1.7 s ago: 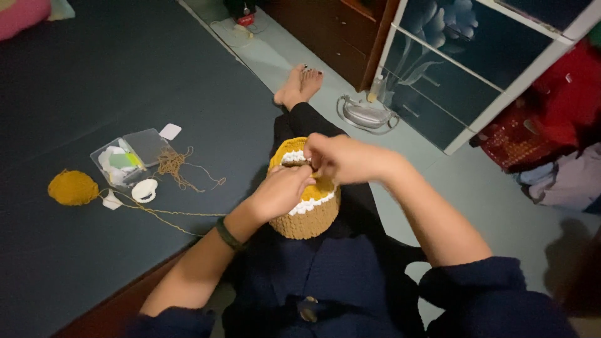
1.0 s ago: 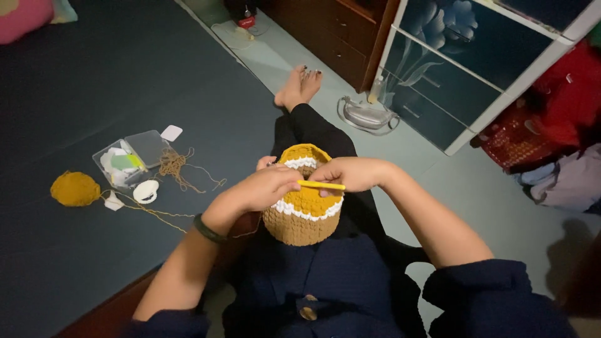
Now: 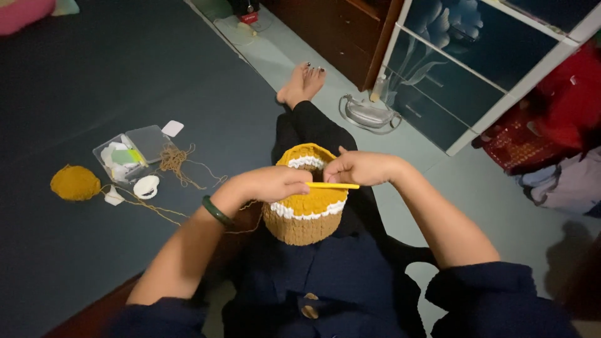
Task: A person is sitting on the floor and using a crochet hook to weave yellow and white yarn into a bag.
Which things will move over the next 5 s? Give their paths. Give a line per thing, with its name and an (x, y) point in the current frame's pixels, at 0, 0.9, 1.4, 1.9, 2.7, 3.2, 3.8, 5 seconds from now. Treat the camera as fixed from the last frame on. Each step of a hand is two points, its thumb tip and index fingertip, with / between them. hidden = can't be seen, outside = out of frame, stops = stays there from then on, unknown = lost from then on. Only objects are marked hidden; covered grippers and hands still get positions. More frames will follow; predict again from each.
yellow, white and tan crocheted bag: (305, 197) (324, 192) (312, 190) (317, 192) (308, 192) (313, 189) (312, 189) (305, 197)
yellow-handled crochet hook: (329, 185) (308, 173) (301, 163) (303, 174) (320, 203) (321, 207) (322, 205) (344, 220)
yellow yarn strand: (174, 212) (180, 203) (174, 208) (185, 209) (193, 219) (192, 212) (196, 210) (200, 214)
left hand: (307, 189)/(313, 191) (294, 177)/(301, 175) (280, 167)/(285, 166) (287, 185)/(284, 189) (318, 223)/(313, 186) (301, 194)/(307, 199) (299, 204)/(302, 204) (325, 228)/(326, 204)
right hand: (329, 179)/(329, 188) (345, 185)/(347, 180) (345, 182)/(351, 177) (401, 211)/(400, 191) (328, 212)/(330, 207) (322, 214)/(312, 200) (326, 211)/(314, 200) (346, 224)/(340, 217)

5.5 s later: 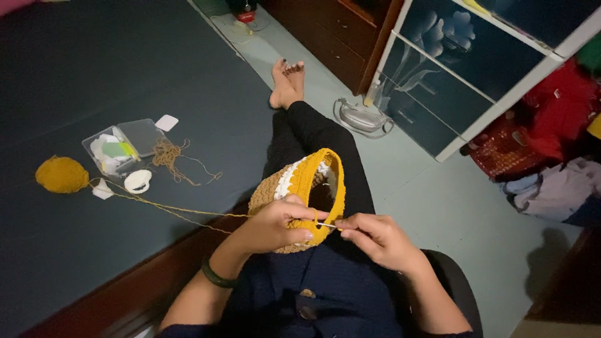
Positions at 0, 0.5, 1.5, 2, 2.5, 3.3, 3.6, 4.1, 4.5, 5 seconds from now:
yellow-handled crochet hook: (338, 228) (321, 197) (327, 203) (323, 206) (331, 176) (327, 182) (324, 197) (330, 201) (332, 202) (345, 202)
yellow yarn strand: (193, 211) (193, 205) (186, 196) (176, 216) (183, 203) (190, 216) (194, 201) (196, 206) stops
left hand: (313, 239)/(322, 214) (315, 211)/(316, 206) (292, 202)/(292, 201) (276, 202)/(266, 178) (313, 183)/(309, 177) (299, 195)/(309, 195) (310, 201)/(314, 180) (324, 212)/(320, 189) (322, 215)/(320, 191) (322, 214)/(322, 198)
right hand: (345, 230)/(338, 230) (304, 205)/(324, 207) (308, 216)/(312, 202) (312, 218)/(307, 214) (326, 186)/(323, 182) (335, 188)/(324, 179) (329, 198)/(321, 189) (336, 202)/(327, 192) (337, 203)/(330, 188) (353, 203)/(332, 203)

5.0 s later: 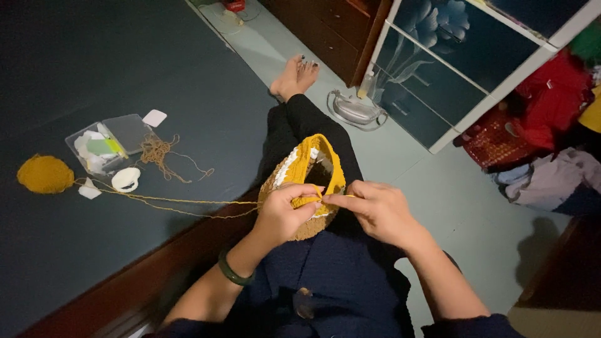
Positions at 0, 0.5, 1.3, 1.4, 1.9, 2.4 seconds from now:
yellow-handled crochet hook: (342, 196) (342, 197) (326, 195) (326, 198) (346, 206) (333, 188)
left hand: (319, 208)/(318, 192) (315, 204)/(316, 190) (323, 201)/(313, 181) (322, 202)/(313, 182) (322, 200)/(326, 185) (314, 200)/(320, 190)
right hand: (350, 197)/(328, 197) (345, 204)/(325, 194) (326, 203)/(327, 191) (326, 205)/(328, 193) (349, 212)/(329, 195) (343, 197)/(320, 185)

